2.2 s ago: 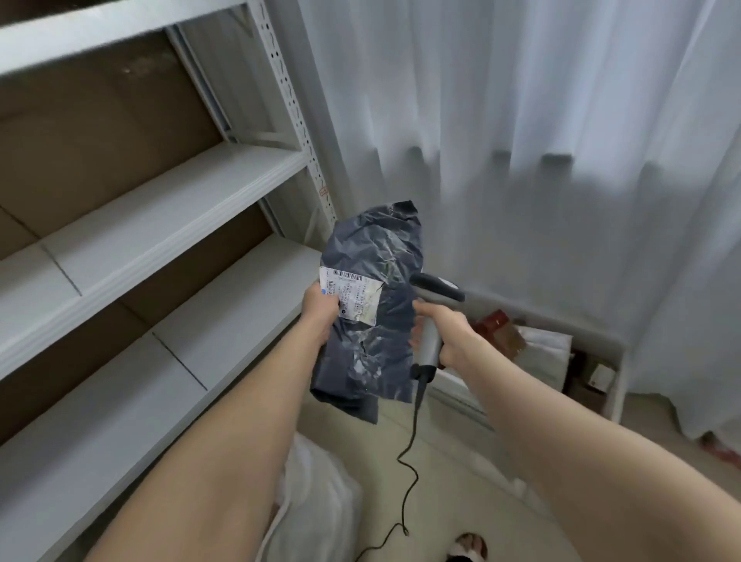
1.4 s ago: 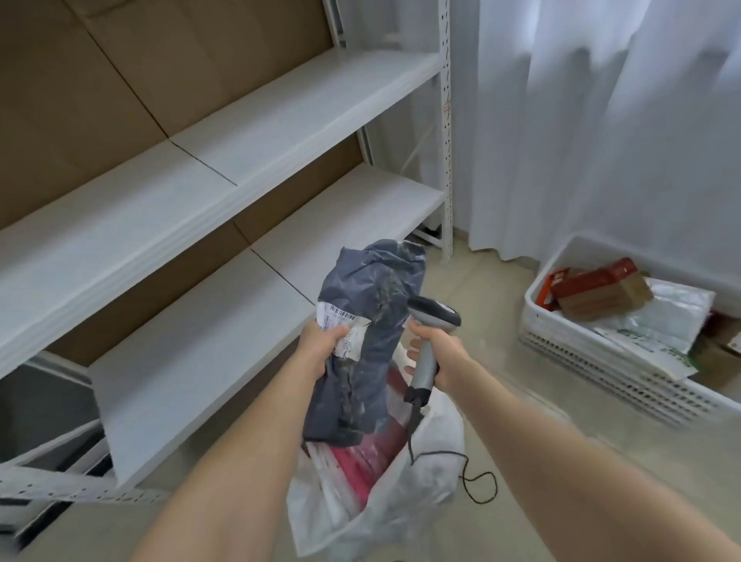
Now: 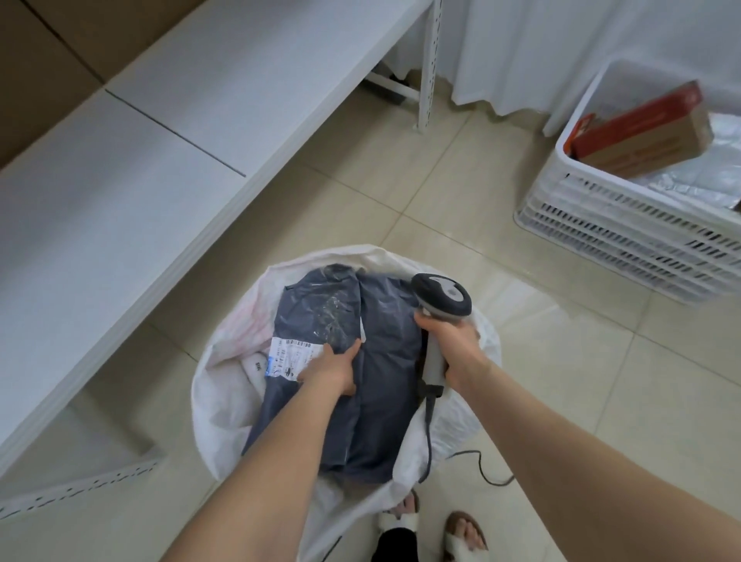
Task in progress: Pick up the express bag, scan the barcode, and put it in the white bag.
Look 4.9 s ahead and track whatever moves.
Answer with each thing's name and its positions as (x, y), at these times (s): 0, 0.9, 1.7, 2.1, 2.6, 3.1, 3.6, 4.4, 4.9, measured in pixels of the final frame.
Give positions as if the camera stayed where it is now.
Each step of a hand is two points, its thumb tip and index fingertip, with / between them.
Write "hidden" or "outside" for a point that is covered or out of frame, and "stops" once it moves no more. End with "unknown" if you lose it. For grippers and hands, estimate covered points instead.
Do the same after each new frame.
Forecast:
gray corded barcode scanner: (439, 324) (367, 293) (456, 337) (498, 360) (611, 342) hidden hidden outside outside
dark gray plastic mailer: (315, 365) (330, 371) (330, 371) (330, 371) (330, 371) (330, 371) hidden hidden hidden
large white woven sack: (342, 388) (366, 365) (349, 376) (355, 373) (399, 304) stops
left hand: (348, 393)/(358, 339) (274, 209)/(287, 209) (374, 377)/(370, 352) (410, 406)/(421, 382) (428, 304)/(447, 307) outside unknown
right hand: (409, 313)/(420, 311) (342, 296)/(347, 293) (441, 338)/(448, 341) (482, 362)/(497, 371) (570, 353)/(581, 354) unknown

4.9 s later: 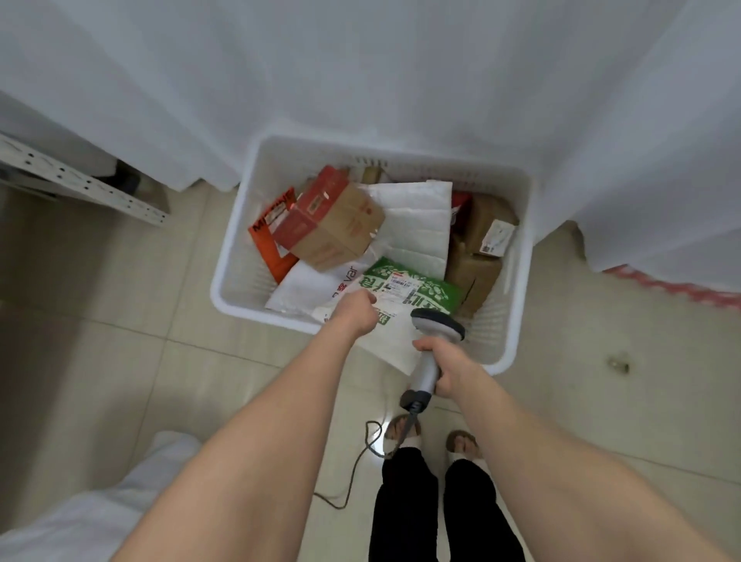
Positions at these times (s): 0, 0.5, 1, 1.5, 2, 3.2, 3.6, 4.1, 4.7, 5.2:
gray corded barcode scanner: (432, 348) (440, 329) (653, 90) hidden hidden hidden hidden hidden hidden hidden
green and white mailer: (394, 311) (388, 315) (348, 166) hidden hidden outside outside outside outside outside
left hand: (369, 310)/(372, 298) (347, 296)/(348, 284) (189, 99)/(170, 171) unknown
right hand: (407, 349)/(410, 353) (418, 340)/(426, 335) (543, 151)/(526, 106) unknown

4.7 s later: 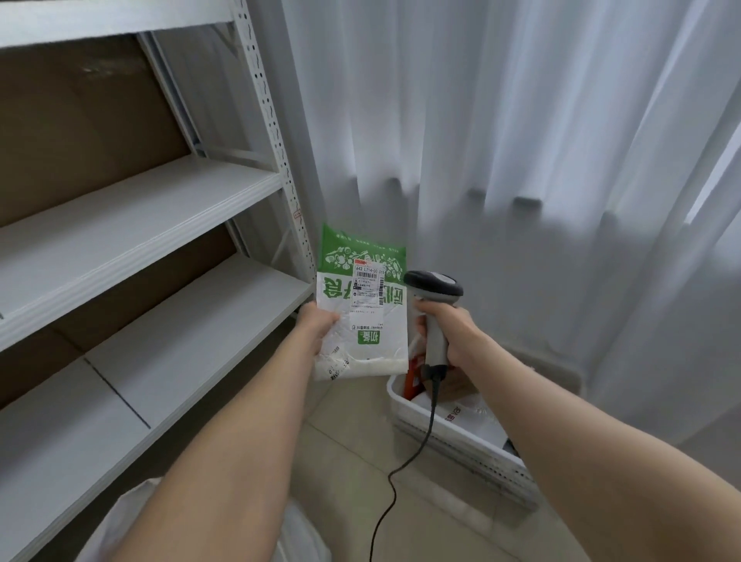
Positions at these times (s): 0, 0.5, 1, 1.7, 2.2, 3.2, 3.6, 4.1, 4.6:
gray corded barcode scanner: (435, 313) (345, 463) outside outside outside outside (322, 551) (550, 462) (580, 376)
green and white mailer: (362, 305) (277, 394) (169, 505) outside outside outside outside outside hidden
large white woven sack: (208, 533) (208, 533) (208, 533) outside outside outside outside outside hidden
left hand: (338, 319)/(336, 307) (214, 470)/(212, 451) outside outside outside (100, 525)/(126, 495) (219, 480)/(241, 453) (437, 415)/(445, 397) (509, 347)/(512, 343)
right hand: (412, 310)/(416, 311) (314, 468)/(319, 469) outside outside outside outside (289, 538)/(305, 525) (521, 445)/(521, 448) (566, 363)/(563, 366)

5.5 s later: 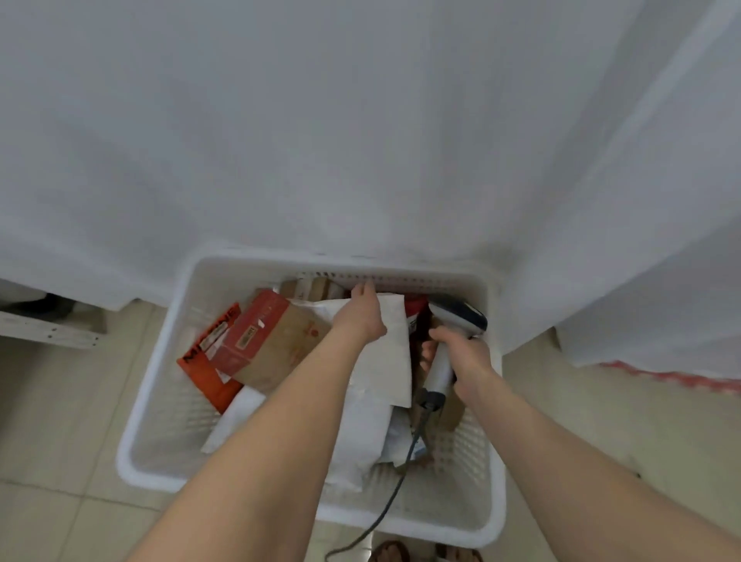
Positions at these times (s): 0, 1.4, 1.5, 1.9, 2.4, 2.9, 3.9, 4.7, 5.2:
white padded mailer: (376, 348) (117, 132) (132, 82) hidden hidden hidden hidden hidden hidden

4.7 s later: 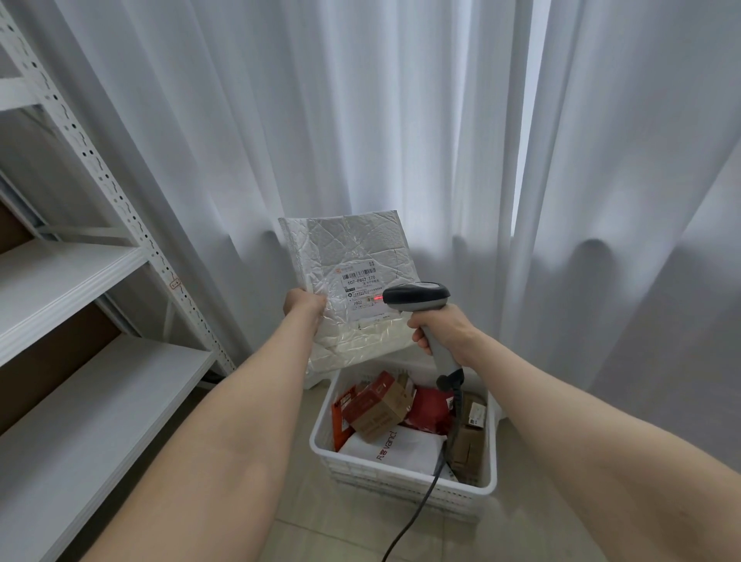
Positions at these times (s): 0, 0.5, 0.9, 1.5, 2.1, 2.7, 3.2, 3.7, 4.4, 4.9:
gray corded barcode scanner: (425, 321) (426, 318) (417, 325) (393, 346) outside outside outside outside outside outside
white padded mailer: (351, 290) (347, 289) (337, 290) (316, 333) outside outside outside outside outside outside
left hand: (323, 299)/(315, 296) (320, 300)/(312, 296) (314, 301)/(306, 297) (290, 333)/(273, 338) outside outside outside outside outside outside
right hand: (412, 326)/(411, 326) (406, 319)/(405, 315) (399, 326)/(399, 325) (370, 344)/(378, 341) outside outside outside outside outside outside

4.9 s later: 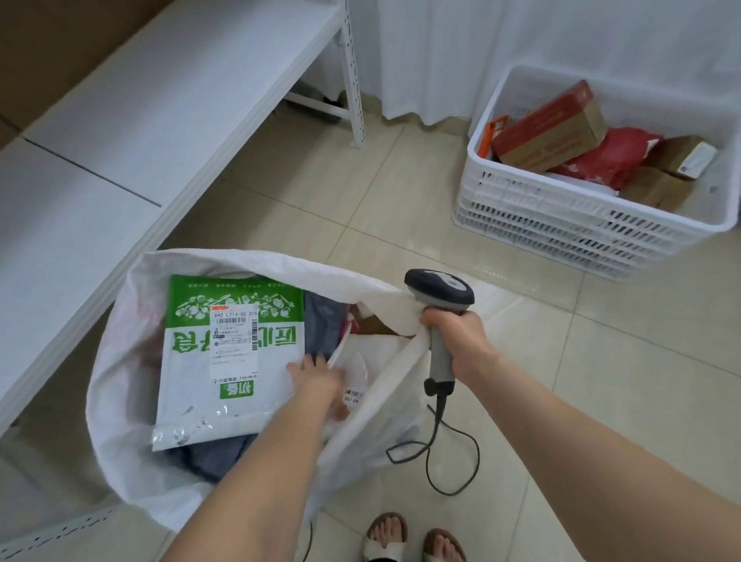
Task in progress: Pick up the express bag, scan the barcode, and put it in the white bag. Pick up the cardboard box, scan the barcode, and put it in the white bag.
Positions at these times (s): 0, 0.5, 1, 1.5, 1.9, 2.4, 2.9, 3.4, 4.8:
gray corded barcode scanner: (440, 319) (458, 307) outside outside outside outside (680, 45) (601, 79) outside
white padded mailer: (361, 373) (332, 398) (332, 398) hidden hidden hidden hidden hidden hidden
red and brown cardboard box: (550, 130) (550, 130) (550, 130) (550, 130) (550, 130) (550, 130) (550, 130) (546, 139) outside
large white woven sack: (261, 382) (229, 416) (229, 416) (229, 416) (229, 416) (229, 416) (229, 416) (229, 416) hidden
left hand: (338, 406)/(337, 366) (315, 328)/(318, 310) (469, 90)/(446, 62) outside outside outside (618, 56)/(597, 71) (556, 101)/(545, 120) outside
right hand: (420, 320)/(423, 315) (429, 315)/(438, 299) outside outside outside outside (666, 41)/(659, 54) (586, 78)/(590, 78) outside

